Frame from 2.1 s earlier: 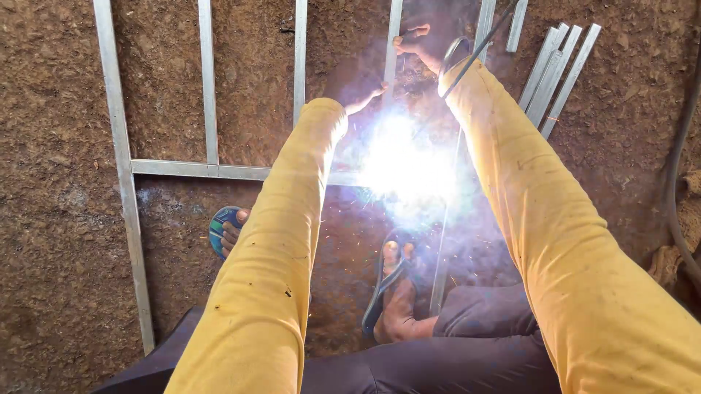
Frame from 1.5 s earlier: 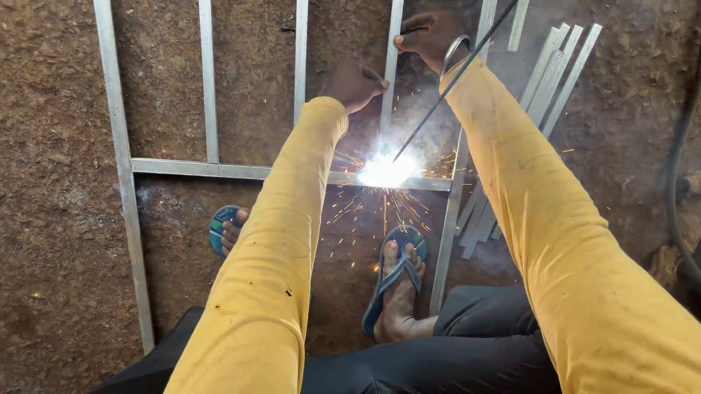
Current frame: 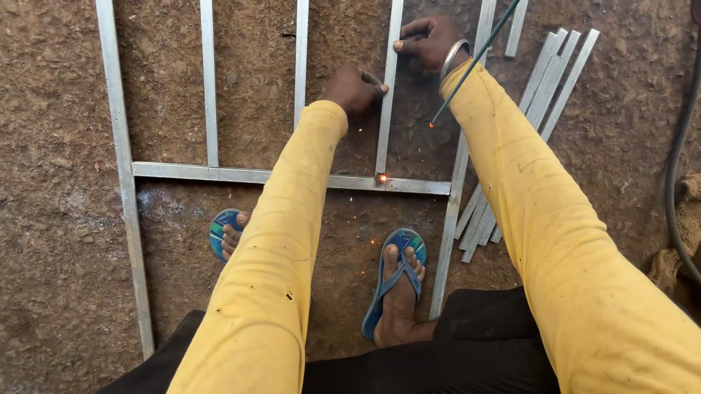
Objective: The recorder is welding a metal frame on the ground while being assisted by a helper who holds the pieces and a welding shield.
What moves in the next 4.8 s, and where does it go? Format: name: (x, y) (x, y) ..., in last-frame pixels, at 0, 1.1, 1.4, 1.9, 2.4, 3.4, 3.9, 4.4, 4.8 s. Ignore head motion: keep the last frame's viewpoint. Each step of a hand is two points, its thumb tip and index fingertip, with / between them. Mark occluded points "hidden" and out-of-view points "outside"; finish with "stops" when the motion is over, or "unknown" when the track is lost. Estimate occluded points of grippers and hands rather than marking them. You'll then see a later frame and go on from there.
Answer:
loose short square metal tube: (526, 98) (526, 98) (526, 98) (526, 98) (526, 98) (443, 166) (381, 173) (373, 171) (368, 198)
left hand: (385, 90)/(376, 90) (294, 88)/(280, 69) (286, 93)/(274, 87) (274, 84)/(275, 86) (265, 79)/(273, 88) (295, 72)/(284, 75) (283, 86)/(269, 86) (282, 78)/(269, 80) (283, 80)/(269, 81)
right hand: (395, 46)/(398, 36) (277, 164)/(293, 129) (273, 188)/(283, 157) (275, 196)/(291, 162) (276, 179)/(288, 165) (463, 188)/(478, 195) (379, 181)/(392, 174) (378, 183)/(384, 168) (382, 206)/(382, 194)

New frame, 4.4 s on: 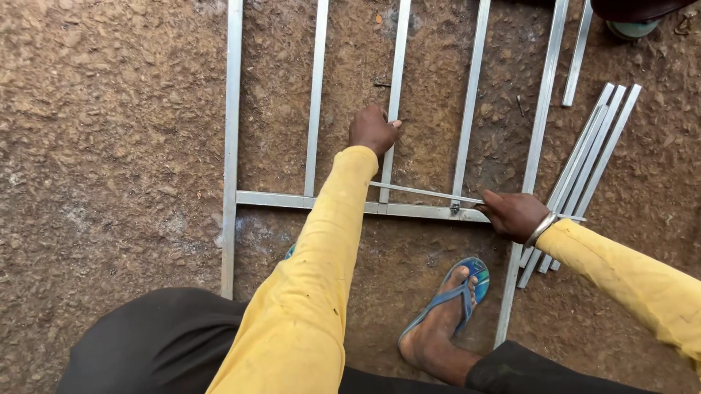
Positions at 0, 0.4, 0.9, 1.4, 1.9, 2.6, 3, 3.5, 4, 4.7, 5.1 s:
loose short square metal tube: (480, 201) (489, 224) (486, 209) (505, 214) (499, 240) (499, 228) (493, 99) (491, 105) (487, 103) (467, 311) (471, 305)
left hand: (398, 122)/(384, 123) (401, 124)/(384, 124) (396, 123)/(380, 120) (390, 212)/(381, 188) (391, 207)/(379, 189) (394, 190)/(377, 188) (402, 109)/(387, 116) (402, 97)/(384, 102) (397, 108)/(382, 110) (408, 91)/(402, 102) (407, 93)/(399, 103)
right hand: (481, 211)/(486, 199) (497, 231)/(496, 221) (492, 221)/(500, 219) (499, 217)/(501, 227) (497, 251)/(501, 266) (495, 228)/(489, 245) (491, 122)/(493, 126) (398, 160)/(401, 161) (485, 132)/(504, 115) (452, 282)/(441, 293) (455, 282)/(446, 293)

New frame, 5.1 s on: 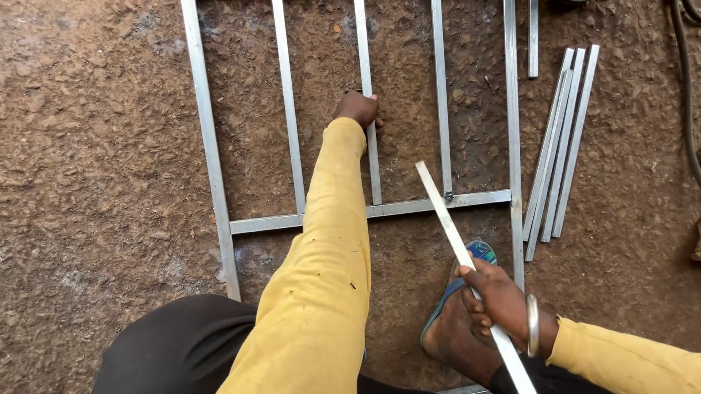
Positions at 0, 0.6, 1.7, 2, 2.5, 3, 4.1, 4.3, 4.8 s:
loose short square metal tube: (478, 285) (499, 262) (484, 104) stops
left hand: (373, 96)/(368, 108) (372, 208)/(358, 197) (370, 85)/(361, 84) (349, 88)/(345, 86) (275, 143)/(263, 138) (312, 106)/(309, 104) (352, 132)/(361, 111) (356, 136)/(363, 110) (345, 130)/(366, 108)
right hand: (459, 268)/(453, 280) (490, 272)/(476, 226) (368, 85)/(375, 80) (362, 73)/(367, 74) (357, 79)/(360, 81) (355, 75)/(360, 76) (362, 77)/(365, 70) (363, 77)/(365, 68) (371, 74)/(371, 67)

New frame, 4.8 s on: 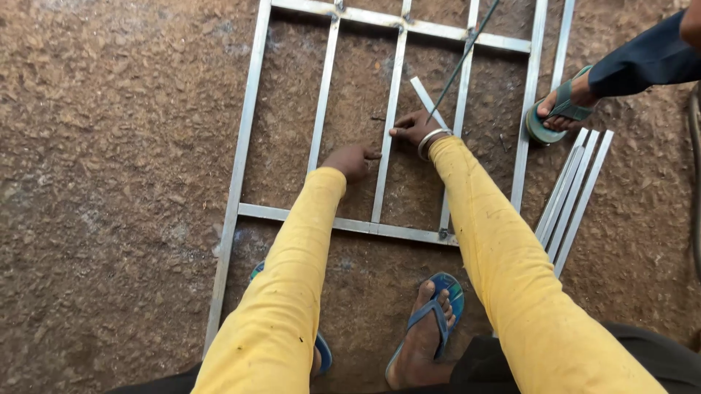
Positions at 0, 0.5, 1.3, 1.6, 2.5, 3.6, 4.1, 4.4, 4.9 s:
left hand: (359, 169)/(380, 157) (359, 163)/(380, 154) (359, 154)/(380, 148) (356, 153)/(380, 147) (360, 156)/(380, 149) (360, 154)/(377, 151) (357, 158)/(376, 154) (358, 140)/(372, 135) (325, 126)/(322, 121)
right hand: (390, 133)/(392, 129) (391, 129)/(393, 127) (389, 126)/(393, 122) (388, 127)/(392, 123) (388, 129)/(393, 127) (387, 131)/(393, 129) (386, 131)/(391, 128) (391, 135)/(396, 131) (363, 123)/(372, 124)

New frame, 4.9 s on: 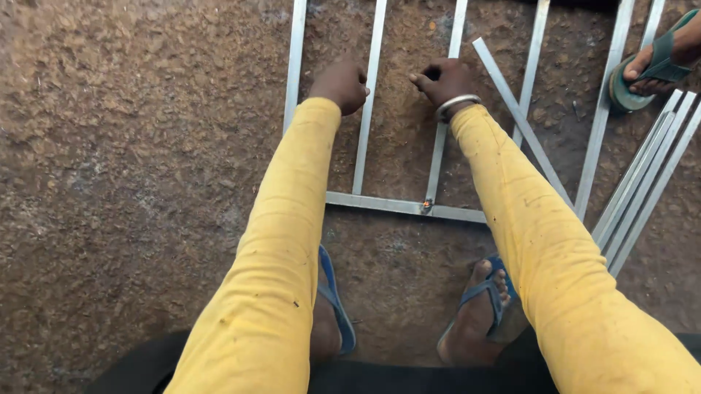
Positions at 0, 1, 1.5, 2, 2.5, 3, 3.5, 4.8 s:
left hand: (367, 90)/(363, 83) (358, 193)/(352, 176) (357, 189)/(351, 182) (346, 120)/(339, 122) (358, 91)/(354, 92) stops
right hand: (412, 80)/(422, 80) (362, 107)/(370, 102) (360, 104)/(364, 101) (359, 109)/(364, 108) (356, 100)/(358, 99) stops

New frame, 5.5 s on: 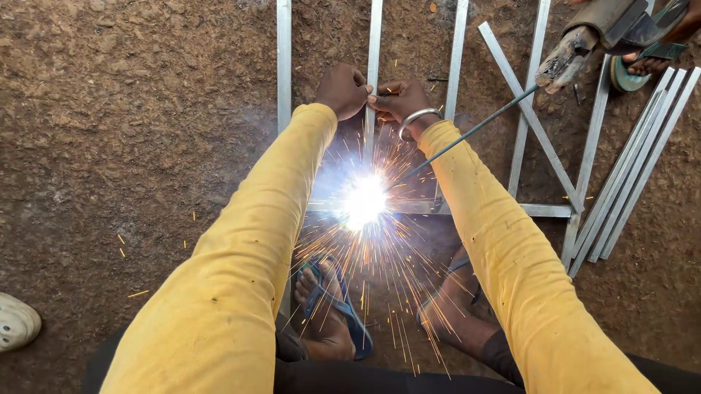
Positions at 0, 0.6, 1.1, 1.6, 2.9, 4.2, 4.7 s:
loose short square metal tube: (531, 117) (531, 117) (531, 117) (531, 117) (531, 117) (558, 136) (543, 129)
left hand: (370, 90)/(362, 89) (369, 89)/(361, 87) (370, 91)/(363, 90) (370, 90)/(362, 87) (377, 88)/(364, 89) (390, 100)/(377, 81) (440, 392)/(426, 365)
right hand: (370, 98)/(371, 97) (369, 100)/(372, 98) (369, 101)/(371, 98) (374, 100)/(377, 101) (392, 85)/(393, 87) (569, 189)/(569, 184) (553, 154)/(550, 152)

